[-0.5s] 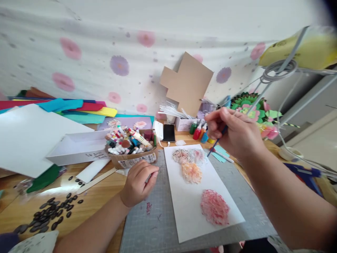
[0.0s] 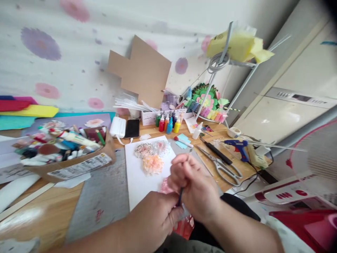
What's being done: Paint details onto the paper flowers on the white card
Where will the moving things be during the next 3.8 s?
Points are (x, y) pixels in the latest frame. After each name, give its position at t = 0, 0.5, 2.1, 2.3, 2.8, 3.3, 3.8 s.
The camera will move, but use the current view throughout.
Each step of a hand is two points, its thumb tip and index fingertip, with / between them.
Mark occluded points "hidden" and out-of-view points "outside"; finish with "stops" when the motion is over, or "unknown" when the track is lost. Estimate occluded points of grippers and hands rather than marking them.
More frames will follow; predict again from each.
slim dark craft tool: (181, 196) (207, 155) hidden hidden (205, 162) stops
green paint bottle: (158, 121) (158, 121) (158, 121) (152, 120) (145, 184) (177, 231) outside
left hand: (182, 206)/(178, 217) (145, 186)/(140, 192) (134, 179)/(130, 188) (128, 174)/(129, 177) (144, 192)/(144, 183) (192, 243)/(188, 225) outside
right hand: (185, 159)/(177, 162) (201, 155)/(203, 155) (152, 116)/(153, 113) (147, 115)/(148, 111) (154, 182)/(156, 181) (181, 229)/(188, 216) outside

